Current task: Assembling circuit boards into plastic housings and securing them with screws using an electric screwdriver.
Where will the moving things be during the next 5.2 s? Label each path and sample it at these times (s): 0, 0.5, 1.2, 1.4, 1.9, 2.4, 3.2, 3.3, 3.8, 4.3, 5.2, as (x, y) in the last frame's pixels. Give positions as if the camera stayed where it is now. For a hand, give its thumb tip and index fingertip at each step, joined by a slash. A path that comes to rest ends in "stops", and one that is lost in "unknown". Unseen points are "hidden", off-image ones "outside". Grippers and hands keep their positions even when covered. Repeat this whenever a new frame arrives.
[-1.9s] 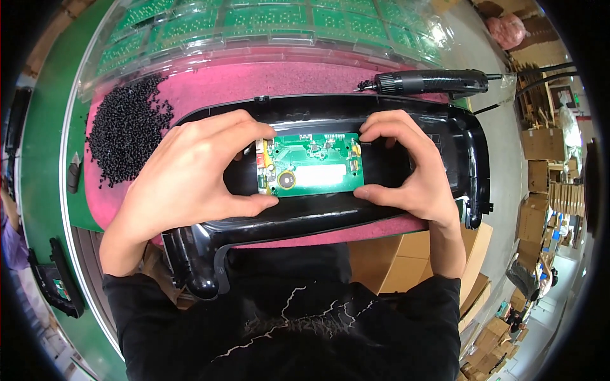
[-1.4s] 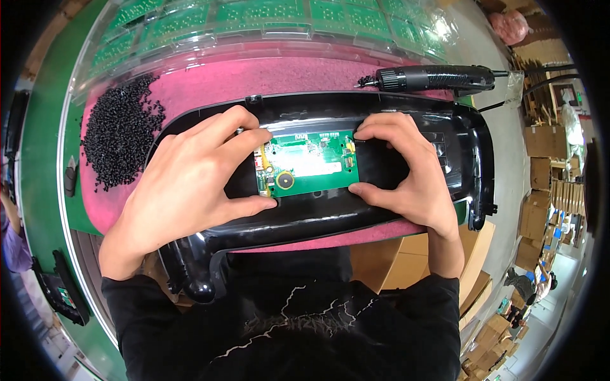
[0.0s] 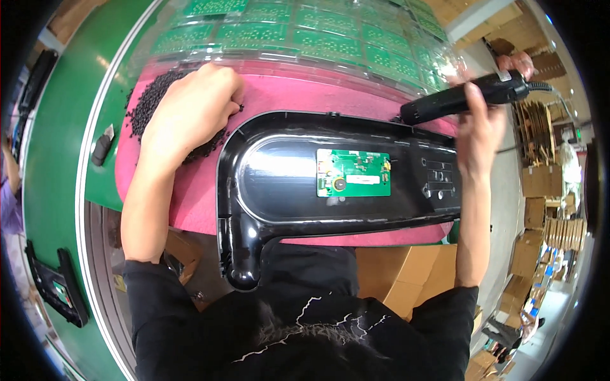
black electric screwdriver: (463, 98) (469, 149) (472, 186) (479, 173) (477, 170) (475, 149) (454, 165) (452, 160) (447, 163) (453, 173) (454, 162)
left hand: (230, 102)/(228, 96) (338, 146)/(343, 139) (332, 155)/(341, 146) (326, 154)/(342, 140) (304, 173)/(328, 167) (296, 168)/(324, 164) (340, 180)/(352, 154) (336, 178)/(349, 151) (338, 178)/(348, 144) (319, 141)/(319, 133) (322, 142)/(322, 133)
right hand: (473, 85)/(477, 75) (546, 160)/(532, 121) (525, 215)/(516, 166) (514, 170)/(501, 138) (500, 159)/(487, 133) (482, 136)/(466, 114) (510, 173)/(503, 128) (506, 170)/(498, 124) (509, 179)/(498, 130) (495, 203)/(503, 137) (442, 196)/(463, 113)

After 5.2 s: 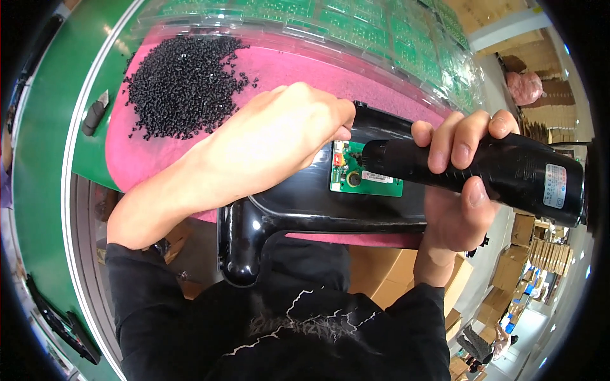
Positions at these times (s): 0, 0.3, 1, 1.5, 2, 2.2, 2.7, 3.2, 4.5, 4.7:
black electric screwdriver: (472, 168) (470, 140) (498, 177) (493, 174) (490, 151) (490, 141) (491, 143) (465, 181) (460, 193) (459, 183)
left hand: (337, 129)/(339, 119) (336, 136)/(338, 125) (327, 154)/(326, 139) (327, 151)/(329, 142) (329, 150)/(329, 142) (331, 151)/(330, 141) (333, 151)/(332, 141) (345, 176)/(339, 155) (342, 157)/(335, 140) (340, 157)/(334, 141)
right hand: (469, 200)/(494, 120) (450, 172)/(446, 74) (541, 203)/(522, 143) (524, 179)/(502, 138) (506, 161)/(493, 121) (494, 137)/(484, 105) (483, 152)/(475, 115) (524, 229)/(532, 165) (386, 220)/(421, 177) (384, 217)/(414, 172)

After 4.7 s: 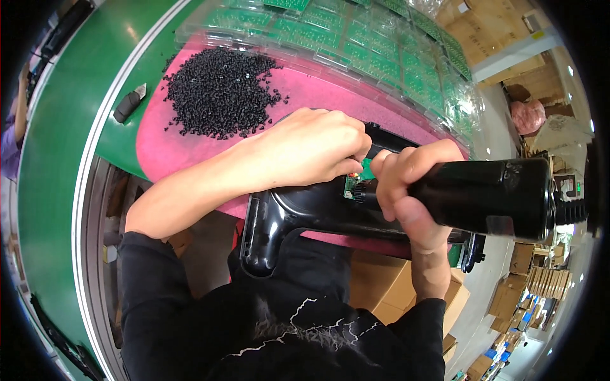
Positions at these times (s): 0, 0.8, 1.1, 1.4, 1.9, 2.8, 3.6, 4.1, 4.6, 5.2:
black electric screwdriver: (455, 195) (468, 209) (487, 220) (482, 214) (487, 207) (465, 154) stops
black plastic housing: (358, 197) (358, 197) (358, 197) (358, 197) (358, 197) (368, 198) (108, 76) (68, 81) (47, 155) (47, 155)
green circuit board: (363, 176) (363, 176) (363, 176) (363, 176) (363, 176) (367, 191) (111, 105) (57, 92) (45, 160) (45, 160)
black plastic housing: hidden hidden hidden hidden hidden hidden (404, 352) (352, 343) (413, 311) (436, 240)
left hand: (353, 169)/(349, 156) (364, 192)/(367, 168) (337, 194)/(365, 156) (329, 194)/(361, 161) (352, 168)/(363, 151) (337, 142)/(326, 131) (116, 55)/(116, 45) (56, 105)/(43, 94) (113, 37)/(117, 33) (410, 193)/(414, 162)
right hand: (391, 205)/(415, 174) (518, 230)/(519, 199) (492, 213)/(502, 190) (477, 204)/(487, 185) (481, 206)/(478, 183) outside (425, 281)/(426, 281) (329, 325)/(333, 337) (412, 317)/(412, 310) (385, 281)/(381, 280)

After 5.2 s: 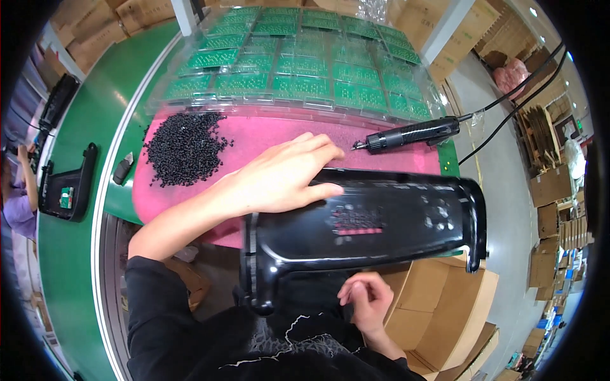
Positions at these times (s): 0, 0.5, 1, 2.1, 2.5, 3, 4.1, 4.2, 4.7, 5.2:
black electric screwdriver: (412, 134) (412, 134) (412, 134) (412, 134) (412, 134) (412, 134) (412, 134) (412, 134) (412, 134) (393, 111)
black plastic housing: (362, 221) (325, 202) (330, 206) (314, 198) stops
green circuit board: hidden hidden hidden (324, 176) (331, 177) (320, 209) (318, 189) (315, 189) (308, 183) (308, 183)
left hand: (335, 186)/(336, 157) (299, 159)/(295, 147) (302, 158)/(299, 149) (307, 181)/(326, 164) (307, 209)/(323, 158) (276, 234)/(298, 187) (279, 219)/(295, 173) (278, 217)/(294, 173) (285, 223)/(298, 169) (298, 186)/(295, 162)
right hand: (358, 279)/(353, 279) (321, 144)/(307, 111) (206, 85)/(213, 56) (369, 176)/(369, 149) (383, 172)/(378, 154) (359, 253)/(366, 200) (356, 218)/(359, 183) (357, 217)/(359, 181) (406, 168)/(421, 127) (410, 86)/(416, 78)

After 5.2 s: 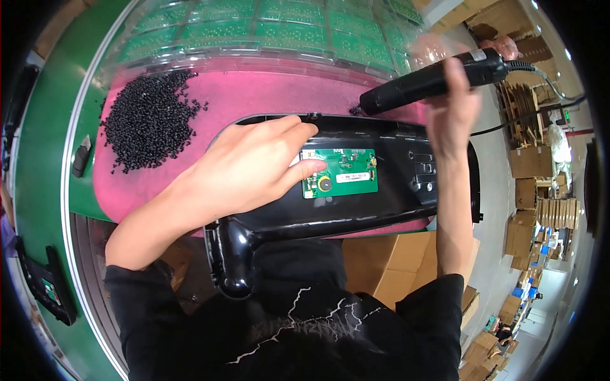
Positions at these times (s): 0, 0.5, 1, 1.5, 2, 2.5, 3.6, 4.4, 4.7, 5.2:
black electric screwdriver: (433, 81) (434, 109) (423, 138) (455, 174) (441, 189) (441, 204) (444, 180) (465, 144) (462, 133) (459, 135)
left hand: (316, 166)/(307, 131) (312, 153)/(299, 122) (306, 161)/(302, 146) (320, 174)/(318, 162) (312, 188)/(311, 171) (309, 197)/(306, 175) (315, 192)/(313, 176) (314, 187)/(312, 174) (304, 191)/(304, 183) (307, 193)/(303, 182)
right hand: (461, 60)/(461, 51) (504, 79)/(483, 59) (514, 122)/(467, 52) (547, 192)/(528, 150) (528, 234)/(517, 170) (514, 264)/(516, 199) (529, 216)/(520, 154) (526, 159)/(480, 100) (509, 125)/(464, 91) (506, 131)/(467, 98)

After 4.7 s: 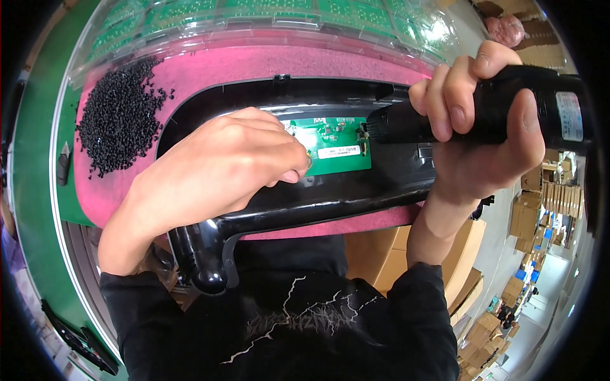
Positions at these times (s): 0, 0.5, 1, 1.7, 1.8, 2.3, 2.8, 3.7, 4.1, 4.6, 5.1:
black electric screwdriver: (477, 114) (474, 118) (442, 157) (423, 142) (422, 139) (385, 99) (401, 74) (438, 168) (439, 175) (408, 189) (380, 217)
left hand: (285, 180)/(284, 172) (289, 183)/(283, 170) (296, 160)/(291, 140) (279, 114)/(279, 103) (273, 105)/(278, 93) (267, 105)/(257, 105) (276, 96)/(252, 106) (291, 154)/(278, 136) (284, 124)/(283, 118) (279, 93)/(278, 86) (290, 115)/(285, 104)
right hand: (541, 114)/(484, 61) (537, 121)/(488, 70) (553, 239)/(551, 147) (530, 228)/(513, 107) (514, 227)/(493, 98) (434, 99)/(335, 9) (409, 61)/(322, 11) (548, 271)/(557, 161) (539, 258)/(521, 130) (482, 286)/(438, 114) (415, 352)/(383, 121)

